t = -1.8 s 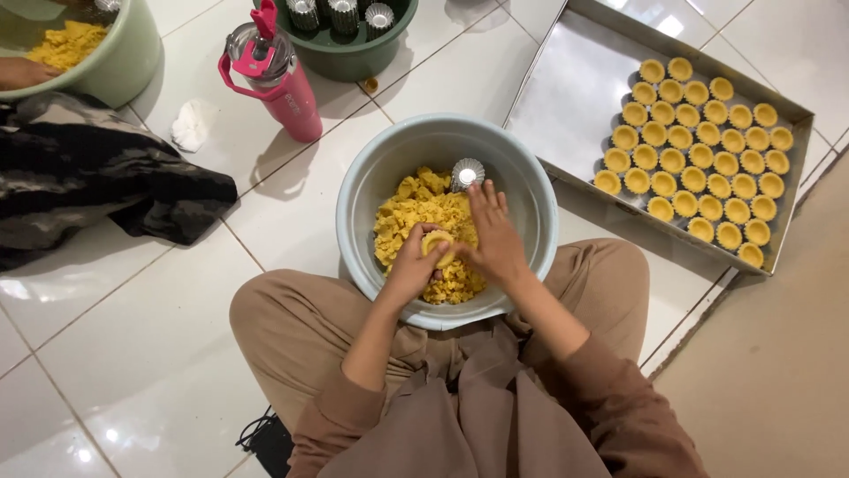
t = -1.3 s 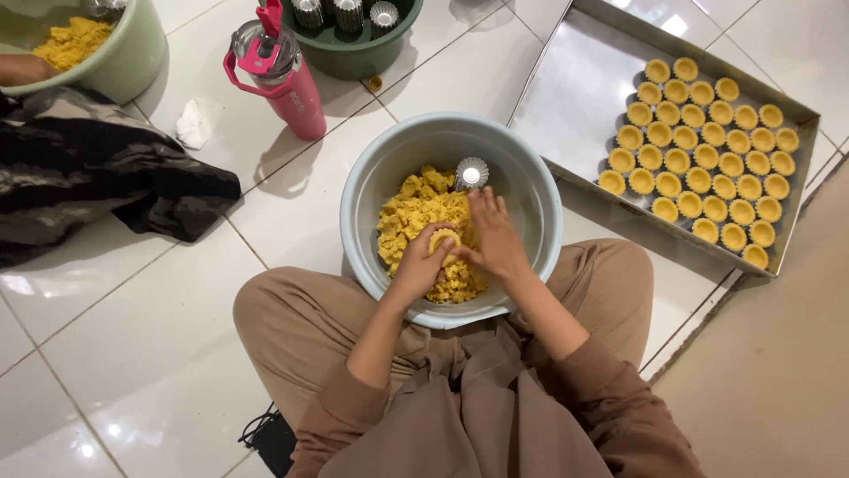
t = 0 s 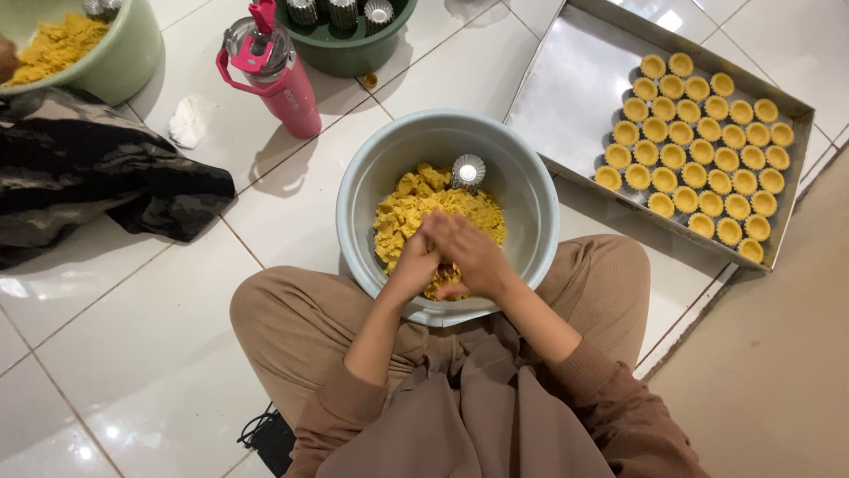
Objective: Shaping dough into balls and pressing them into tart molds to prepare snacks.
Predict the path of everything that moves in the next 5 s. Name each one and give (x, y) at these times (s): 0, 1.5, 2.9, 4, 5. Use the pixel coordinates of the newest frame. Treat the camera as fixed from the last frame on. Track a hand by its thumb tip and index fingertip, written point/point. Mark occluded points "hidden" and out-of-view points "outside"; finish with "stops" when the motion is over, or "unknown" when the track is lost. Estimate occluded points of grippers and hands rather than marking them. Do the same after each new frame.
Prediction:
dough-lined fluted tart mold: hidden (436, 238) (441, 256) (445, 253) (456, 225)
left hand: (443, 237)/(443, 219) (442, 235)/(436, 218) (427, 215)/(442, 217) (428, 224)/(430, 206) (448, 225)/(443, 211)
right hand: (435, 311)/(423, 224) (449, 261)/(466, 179) (535, 239)/(472, 177) (488, 269)/(425, 199) (467, 228)/(471, 215)

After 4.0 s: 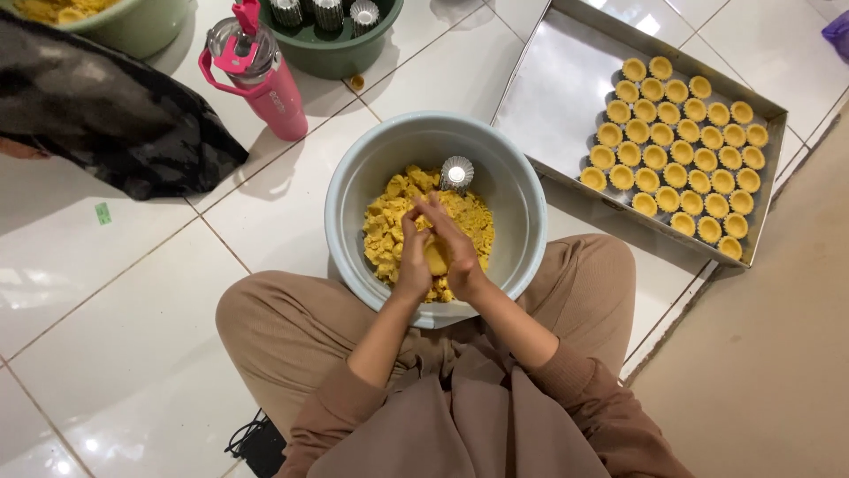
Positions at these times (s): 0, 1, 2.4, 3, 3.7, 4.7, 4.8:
dough-lined fluted tart mold: (435, 256) (446, 228) (444, 235) (443, 237) stops
left hand: (419, 228)/(420, 209) (438, 228)/(432, 214) (447, 241)/(449, 218) (440, 240)/(448, 222) (439, 240)/(438, 225) (438, 243)/(451, 224) (442, 244)/(451, 223)
right hand: (478, 272)/(414, 202) (457, 231)/(461, 217) (460, 233)/(455, 221) (454, 235)/(448, 220) (459, 233)/(448, 219) (451, 236)/(444, 223) (453, 236)/(444, 225)

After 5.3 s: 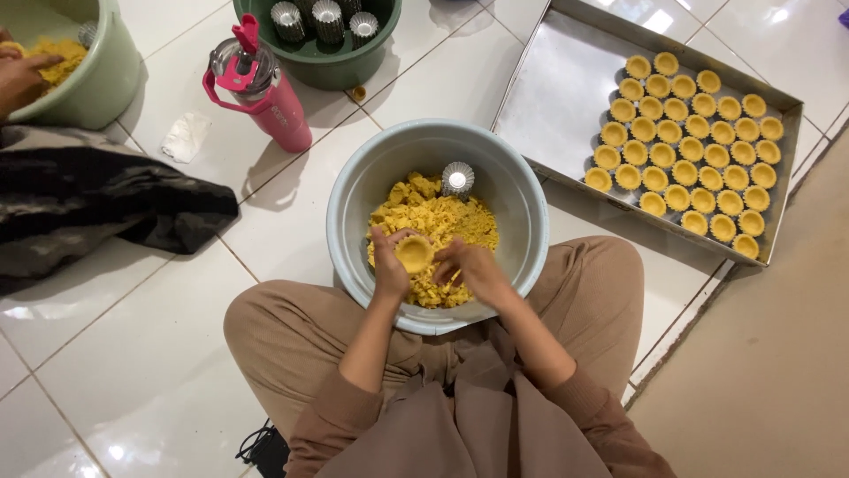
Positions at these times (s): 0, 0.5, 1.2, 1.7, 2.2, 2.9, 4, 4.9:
dough-lined fluted tart mold: (413, 252) (434, 276) (434, 253) (438, 253) (436, 250) (436, 249) (424, 254) (423, 249)
left hand: (368, 229)/(424, 243) (413, 217)/(419, 219) (394, 221)/(440, 232) (425, 227)/(439, 222) (417, 229)/(434, 231) (418, 222)/(438, 228) (421, 228)/(428, 237) (414, 229)/(420, 233)
right hand: (454, 236)/(433, 259) (449, 262)/(400, 202) (513, 238)/(451, 176) (468, 274)/(418, 190) (504, 252)/(442, 181) (471, 256)/(420, 192) (427, 247)/(425, 233) (433, 240)/(430, 228)

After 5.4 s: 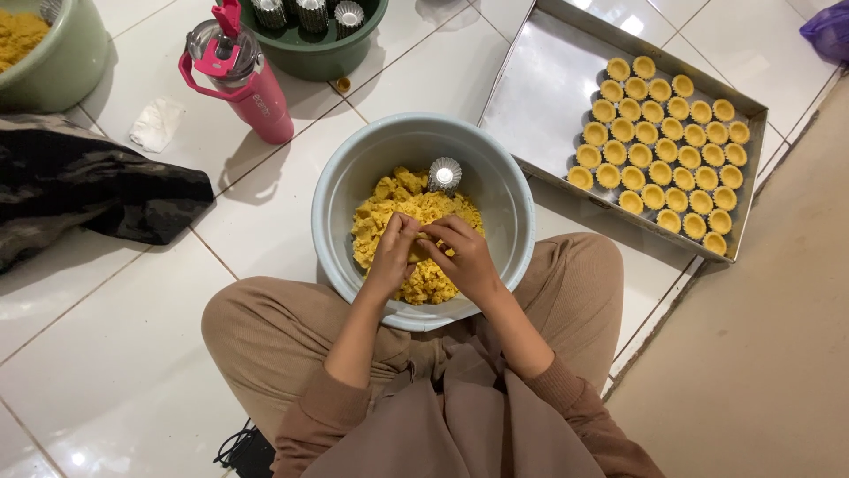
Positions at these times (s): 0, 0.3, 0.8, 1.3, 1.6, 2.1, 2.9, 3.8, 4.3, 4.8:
left hand: (412, 221)/(415, 232) (403, 218)/(412, 231) (416, 225)/(411, 230) (403, 222)/(407, 229) (405, 224)/(407, 228) (409, 224)/(401, 225) (403, 222)/(404, 224) (403, 226)/(396, 226) stops

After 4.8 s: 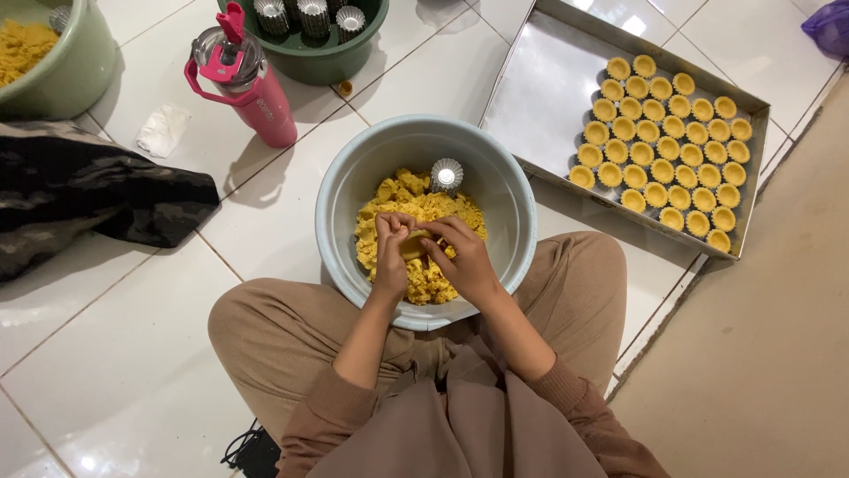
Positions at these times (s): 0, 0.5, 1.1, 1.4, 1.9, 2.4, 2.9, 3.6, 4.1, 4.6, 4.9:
dough-lined fluted tart mold: (414, 244) (426, 230) (428, 234) (429, 230) (428, 262) (429, 256) (432, 247) (424, 242) (424, 236) (414, 233) (411, 234)
left hand: (398, 224)/(394, 228) (425, 229)/(420, 217) (432, 231)/(435, 215) (432, 227)/(432, 209) (396, 216)/(440, 237) (403, 201)/(424, 204) (418, 215)/(435, 240) (400, 221)/(422, 223) (408, 215)/(427, 214) (390, 214)/(410, 217) (371, 208)/(422, 200)
right hand: (426, 237)/(419, 222) (441, 230)/(441, 212) (443, 230)/(438, 217) (444, 229)/(442, 219) (434, 259)/(406, 201) (470, 274)/(401, 197) (481, 248)/(420, 178) (499, 234)/(448, 173) (471, 247)/(436, 168) (469, 229)/(405, 177) (469, 217)/(435, 156)

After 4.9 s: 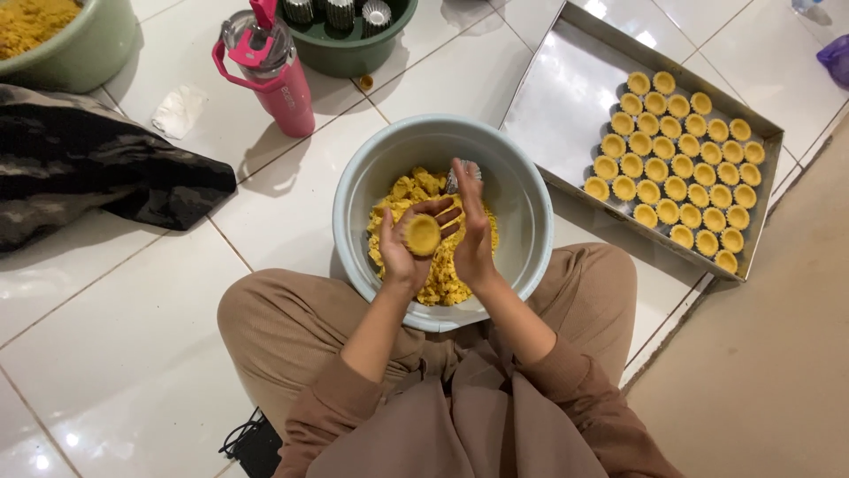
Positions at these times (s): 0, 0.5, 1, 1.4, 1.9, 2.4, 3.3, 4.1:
dough-lined fluted tart mold: (422, 235) (422, 242) (416, 244) (429, 243) (446, 231) (572, 157) (630, 69) (542, 19)
empty fluted metal tart mold: (468, 175) (468, 175) (468, 175) (468, 175) (468, 175) (468, 175) (468, 175) (383, 199)
left hand: (383, 206)/(435, 201) (391, 208)/(436, 194) (378, 207)/(428, 199) (365, 215)/(417, 224) (442, 229)/(437, 223) (460, 236)/(461, 230) (423, 253)/(423, 257) (374, 248)/(373, 249)
right hand: (487, 223)/(455, 159) (452, 211)/(436, 173) (423, 242)/(425, 228) (444, 231)/(436, 222) (458, 237)/(454, 212) (551, 179)/(584, 141) (617, 71)/(652, 56) (405, 204)/(368, 162)

